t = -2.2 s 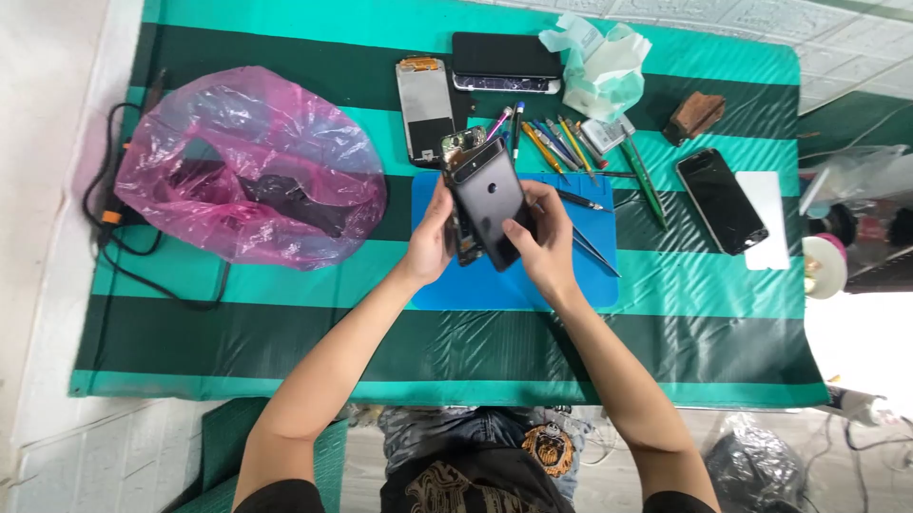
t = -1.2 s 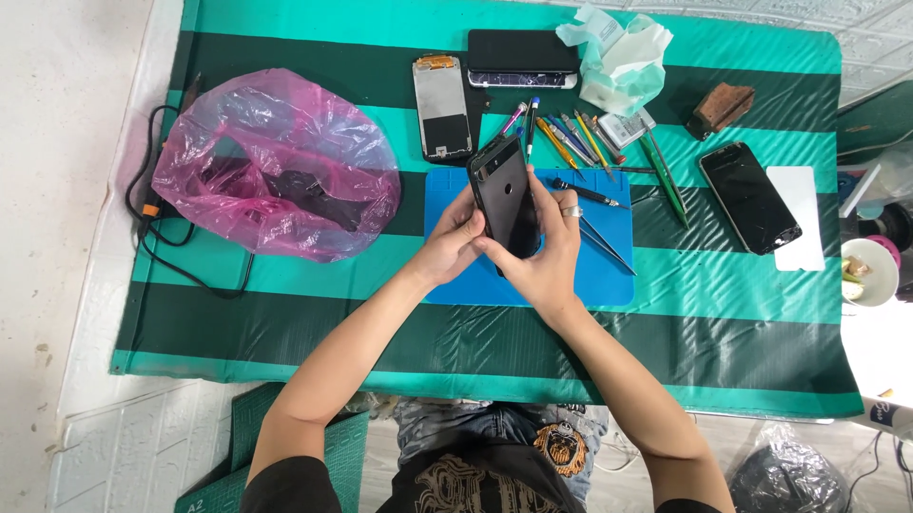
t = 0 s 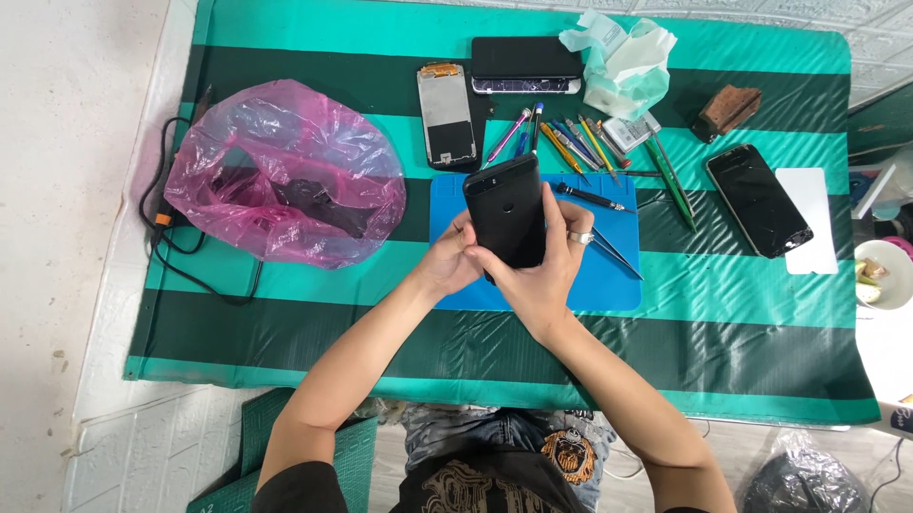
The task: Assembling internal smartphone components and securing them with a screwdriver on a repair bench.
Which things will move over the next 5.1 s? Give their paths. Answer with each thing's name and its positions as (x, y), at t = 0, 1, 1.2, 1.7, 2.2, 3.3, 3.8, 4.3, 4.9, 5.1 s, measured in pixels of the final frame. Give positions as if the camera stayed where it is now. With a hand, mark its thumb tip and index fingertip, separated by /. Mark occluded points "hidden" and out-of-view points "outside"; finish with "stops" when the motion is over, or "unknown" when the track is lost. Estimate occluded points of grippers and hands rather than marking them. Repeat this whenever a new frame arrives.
dark grey smartphone: (506, 212) (502, 205) (503, 207) (501, 208) (499, 201) (495, 199) (460, 175) (501, 147) (515, 136) (515, 136)
left hand: (476, 216)/(504, 197) (471, 207)/(491, 188) (472, 206)/(494, 185) (468, 201)/(488, 184) (465, 195)/(483, 175) (460, 192)/(476, 171) (422, 172)/(434, 153) (479, 188)/(482, 160) (488, 200)/(494, 178) (485, 198)/(491, 175)
right hand: (468, 249)/(550, 181) (467, 246)/(543, 178) (465, 247)/(543, 178) (459, 253)/(546, 182) (487, 230)/(514, 179) (497, 230)/(529, 181) (493, 225)/(487, 242) (529, 203)/(516, 203) (534, 200)/(522, 189) (532, 203)/(520, 191)

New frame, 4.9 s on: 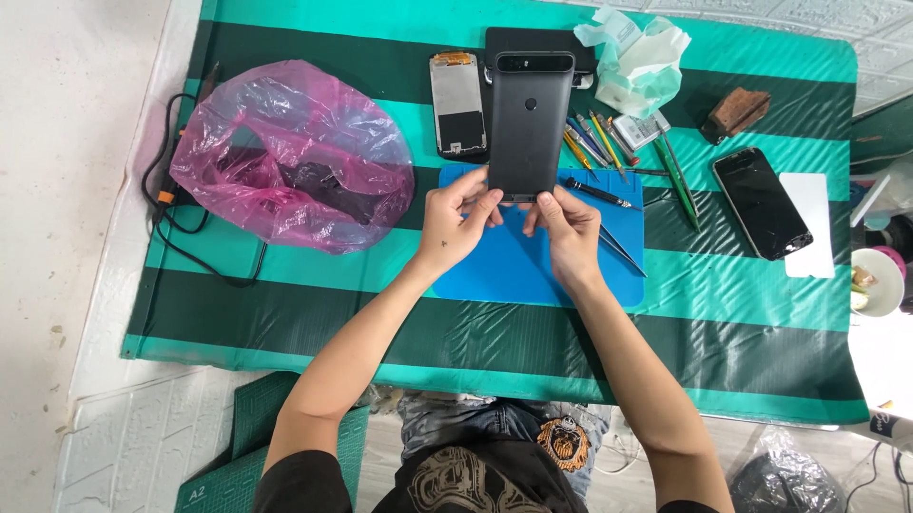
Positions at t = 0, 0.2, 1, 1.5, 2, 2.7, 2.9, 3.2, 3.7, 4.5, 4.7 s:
dark grey smartphone: (528, 128) (528, 128) (544, 149) (537, 153) (531, 174) (517, 198) (536, 206) (526, 212) (526, 214) (519, 228) (513, 215)
left hand: (499, 191)/(506, 169) (496, 189)/(503, 166) (510, 202)/(519, 180) (504, 195)/(508, 181) (514, 195)/(513, 188) (491, 191)/(494, 183) (511, 203)/(514, 196) (507, 210)/(514, 197) (507, 210)/(516, 202) (509, 223)/(521, 223) (500, 208)/(515, 206)
right hand: (542, 194)/(531, 182) (540, 196)/(529, 184) (559, 187)/(556, 171) (551, 186)/(544, 171) (548, 191)/(541, 177) (533, 211)/(537, 194) (542, 215)/(549, 189) (531, 224)/(537, 201) (545, 222)/(540, 210) (533, 232)/(529, 226) (529, 225)/(531, 206)

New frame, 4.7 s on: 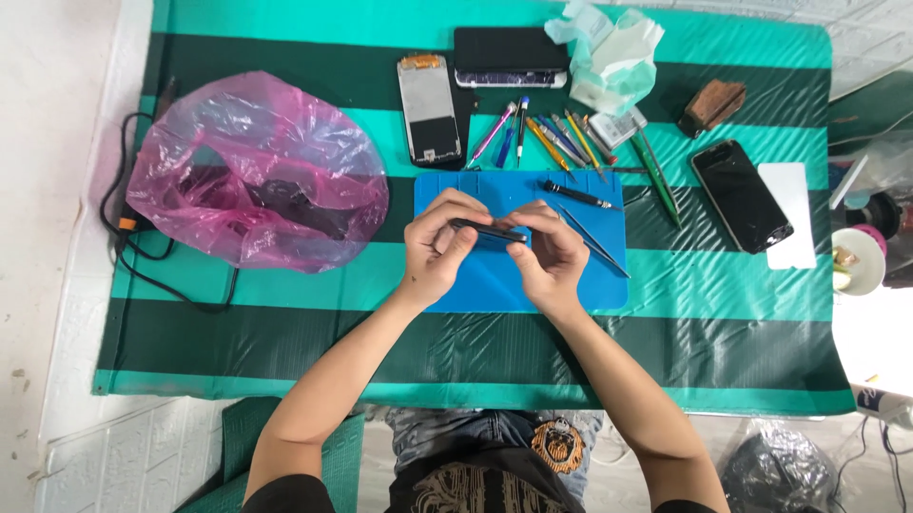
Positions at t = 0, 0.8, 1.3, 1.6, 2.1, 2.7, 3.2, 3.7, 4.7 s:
dark grey smartphone: (488, 231) (469, 202) (502, 203) (502, 205) (496, 210) (502, 212) (491, 232) stops
left hand: (473, 226)/(490, 222) (408, 163)/(420, 147) (472, 207)/(469, 204) (485, 223)/(478, 209) (492, 220)/(486, 218) (483, 211)/(485, 204) (503, 255)/(495, 237) (498, 250)/(489, 239) (474, 236)/(478, 235)
right hand: (506, 240)/(508, 220) (494, 222)/(491, 213) (505, 220)/(520, 209) (507, 231)/(520, 216) (498, 233)/(510, 224) (523, 228)/(526, 218) (503, 273)/(514, 256) (505, 275)/(510, 252) (497, 247)/(502, 237)

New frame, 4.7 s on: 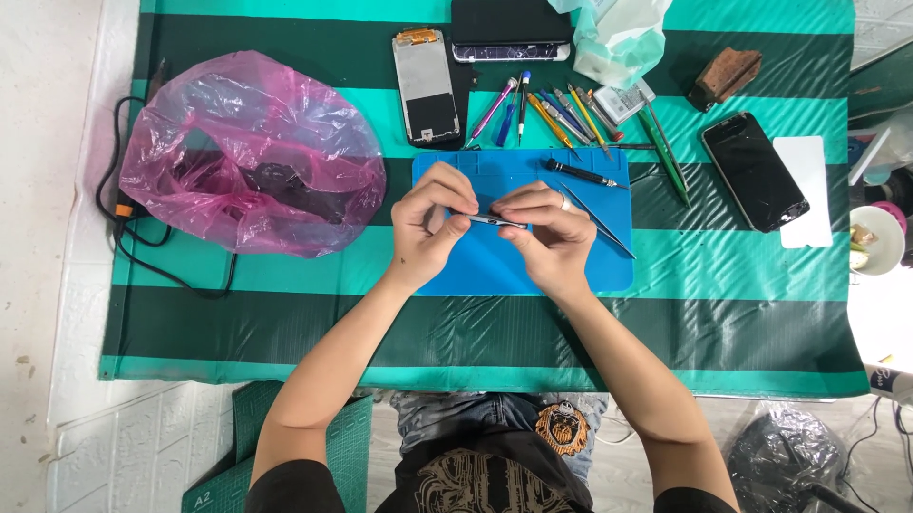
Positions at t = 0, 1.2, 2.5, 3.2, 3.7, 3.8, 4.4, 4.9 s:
dark grey smartphone: (489, 218) (492, 196) (360, 90) (342, 98) stops
left hand: (471, 218)/(476, 217) (481, 208)/(476, 203) (329, 121)/(330, 113) (378, 126)/(373, 116) (373, 138)/(364, 128) (377, 136)/(367, 126) (415, 149)/(424, 146) (411, 144)/(420, 142)
right hand: (497, 229)/(502, 219) (498, 206)/(496, 205) (503, 191)/(511, 154) (484, 208)/(492, 173) (489, 214)/(487, 184) (488, 214)/(486, 183) (492, 214)/(488, 192) (704, 158)/(720, 128)

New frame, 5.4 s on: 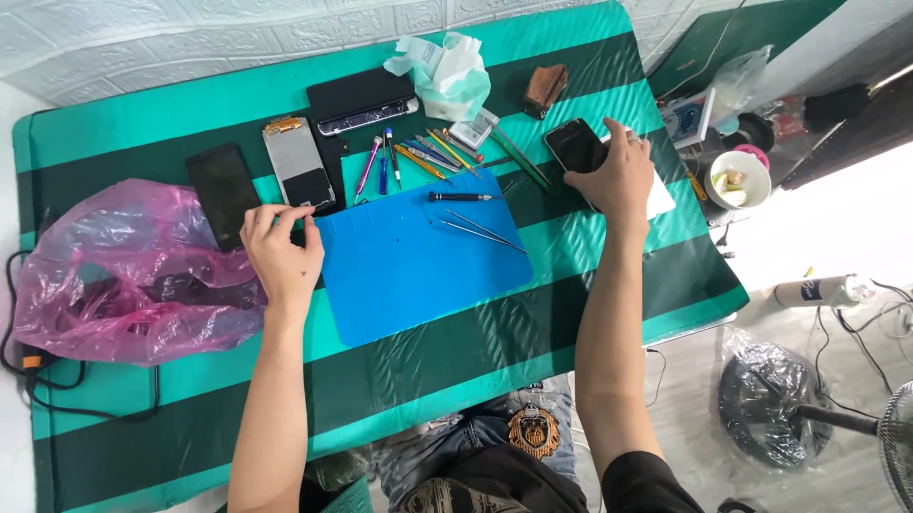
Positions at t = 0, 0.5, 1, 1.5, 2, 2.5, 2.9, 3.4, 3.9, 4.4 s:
cracked black phone screen: (582, 154) (536, 150) (402, 217) (376, 199) (377, 201) (378, 205) (378, 205) (370, 210) (375, 207) (457, 130)
gold phone housing: hidden hidden (398, 215) (374, 198) (375, 200) (376, 203) (376, 205) (374, 210) (379, 209) (357, 206)
left hand: (303, 216)/(312, 214) (305, 216)/(316, 211) (389, 239)/(397, 222) (352, 239)/(354, 220) (350, 243)/(352, 225) (355, 247)/(352, 228) (358, 245)/(353, 226) (355, 239)/(343, 211) (359, 245)/(347, 224) (344, 234)/(330, 208)
right hand: (567, 178)/(608, 124) (527, 184)/(549, 111) (411, 245)/(394, 178) (403, 230)/(436, 132) (413, 234)/(445, 136) (408, 239)/(436, 154) (403, 243)/(431, 162) (409, 246)/(441, 154) (420, 240)/(459, 138) (504, 174)/(461, 153)

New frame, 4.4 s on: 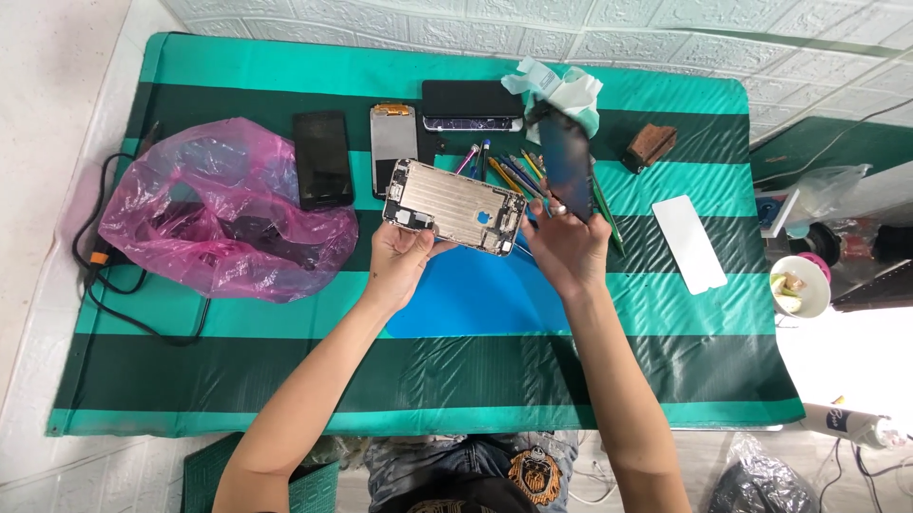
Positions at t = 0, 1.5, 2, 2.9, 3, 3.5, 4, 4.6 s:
cracked black phone screen: (566, 162) (467, 221) (465, 222) (615, 150) (658, 156) (688, 200) (683, 205) (683, 205)
gold phone housing: (452, 207) (467, 206) (457, 204) (461, 220) (465, 222) (460, 215) (432, 193) (421, 175)
left hand: (432, 230)/(425, 200) (455, 235)/(440, 246) (453, 235)/(452, 221) (447, 235)/(444, 223) (451, 239)/(446, 215) (454, 240)/(446, 223) (428, 219)/(413, 214) (368, 196)/(380, 221)
right hand: (600, 218)/(559, 185) (482, 264)/(539, 182) (481, 259)/(511, 186) (601, 193)/(684, 148) (635, 196)/(721, 161) (662, 212)/(730, 210) (590, 180)/(589, 175) (556, 192)/(558, 186)

